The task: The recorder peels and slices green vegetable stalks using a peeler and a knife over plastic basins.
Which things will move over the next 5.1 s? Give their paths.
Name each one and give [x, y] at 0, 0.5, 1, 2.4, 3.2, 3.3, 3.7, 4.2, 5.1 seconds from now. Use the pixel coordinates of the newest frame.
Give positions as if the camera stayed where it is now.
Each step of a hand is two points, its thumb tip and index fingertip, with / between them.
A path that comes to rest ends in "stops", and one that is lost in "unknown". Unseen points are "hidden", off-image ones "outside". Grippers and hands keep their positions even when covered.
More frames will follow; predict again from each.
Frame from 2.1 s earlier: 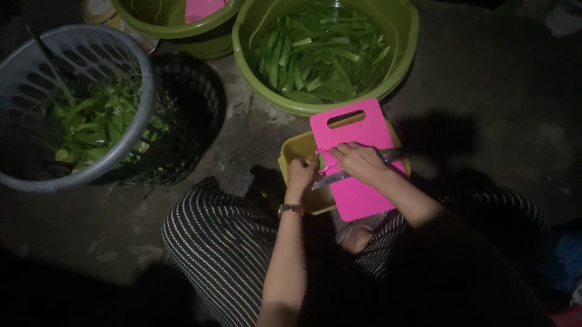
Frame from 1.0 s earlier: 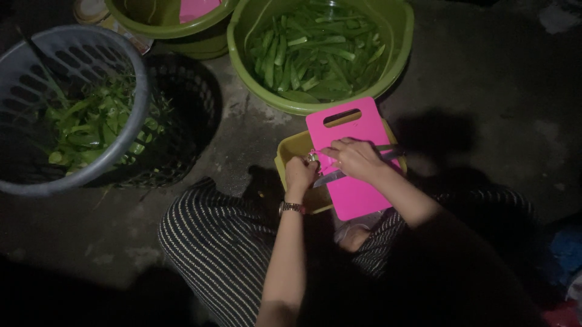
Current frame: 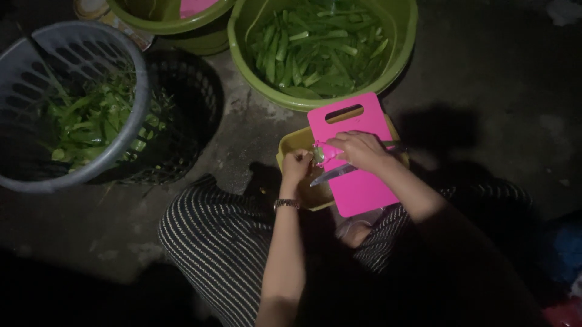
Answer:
pink vegetable peeler: [329, 152] [328, 153] [326, 155] [336, 151] [346, 147] [346, 144] [346, 146] [347, 147] [385, 131]
green vegetable stalk strip: [318, 154] [318, 155] [317, 155] [323, 155] [329, 154] [328, 150] [330, 152] [334, 154] [349, 147]
left hand: [312, 154]/[312, 162] [318, 157]/[316, 156] [318, 159]/[313, 161] [318, 157]/[312, 162] [319, 158]/[312, 162] [313, 153]/[310, 155] [330, 151]/[321, 153] [323, 151]/[323, 150] [325, 153]/[325, 154]
right hand: [338, 158]/[326, 141] [337, 159]/[326, 142] [335, 161]/[326, 145] [344, 157]/[335, 141] [352, 153]/[342, 136] [352, 152]/[343, 134] [352, 152]/[343, 137] [356, 151]/[346, 136] [389, 122]/[381, 122]

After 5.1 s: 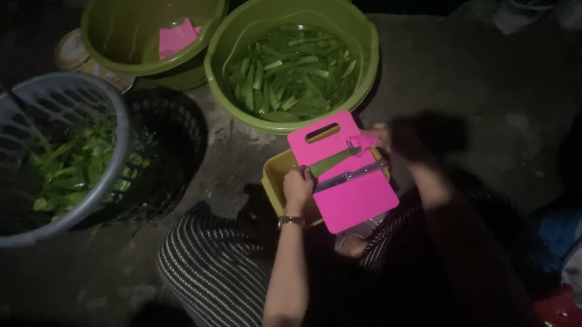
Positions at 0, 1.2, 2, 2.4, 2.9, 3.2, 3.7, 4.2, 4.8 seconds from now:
pink vegetable peeler: [362, 143] [424, 112] [348, 142] [359, 147] [361, 150] [349, 143] [357, 136] [336, 144] [335, 144]
steel kitchen knife: [356, 174] [356, 174] [356, 174] [356, 174] [356, 174] [356, 174] [356, 174] [356, 174] [344, 183]
green vegetable stalk strip: [331, 162] [354, 156] [253, 99] [168, 131] hidden hidden hidden hidden hidden
left hand: [308, 170]/[309, 170] [324, 147]/[331, 153] [198, 70]/[196, 79] [132, 109]/[137, 106] [134, 114]/[118, 107] [298, 168]/[301, 165] [315, 179]/[311, 187] [304, 175]/[302, 174] [298, 173]/[311, 172]
right hand: [364, 134]/[358, 134] [418, 121]/[417, 111] [345, 152]/[357, 132] [357, 158]/[368, 141] [356, 159]/[363, 138] [346, 155]/[357, 140] [354, 147]/[361, 134] [350, 148]/[349, 126] [363, 184]/[348, 171]

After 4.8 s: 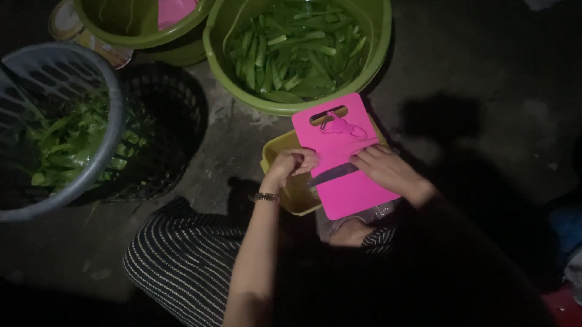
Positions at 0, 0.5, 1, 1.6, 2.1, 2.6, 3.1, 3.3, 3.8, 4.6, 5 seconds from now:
steel kitchen knife: [348, 168] [351, 154] [334, 187] [357, 173] [363, 170] [363, 172] [364, 166] [358, 159] [354, 158] stops
left hand: [300, 155]/[314, 155] [304, 166]/[307, 161] [312, 166]/[311, 165] [313, 167]/[311, 163] [302, 162]/[304, 157] [317, 172]/[312, 167] [307, 168]/[308, 166] [322, 176]/[320, 177] [317, 177]/[311, 166] [311, 171]/[309, 168] [311, 171]/[308, 165]
right hand: [367, 169]/[352, 155] [370, 181]/[367, 145] [346, 221]/[343, 188] [374, 184]/[360, 169] [382, 178]/[367, 168] [383, 179]/[366, 170] [381, 174]/[365, 161] [380, 170]/[362, 156] [375, 168]/[359, 157] [374, 168]/[356, 152] [368, 172]/[355, 152]

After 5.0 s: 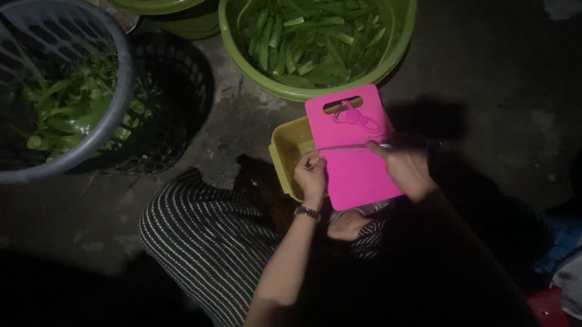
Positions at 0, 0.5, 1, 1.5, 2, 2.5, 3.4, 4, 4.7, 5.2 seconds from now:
steel kitchen knife: [367, 145] [366, 145] [367, 152] [367, 150] [366, 148] [367, 147] [377, 170] [372, 168] [371, 169] [377, 172]
right hand: [382, 163]/[370, 142] [384, 164]/[368, 142] [380, 162]/[367, 150] [376, 160]/[366, 149] [381, 157]/[367, 146] [378, 159]/[365, 146] [393, 180]/[378, 166] [382, 188]/[372, 166] [382, 186]/[371, 166] [386, 175]/[369, 165]

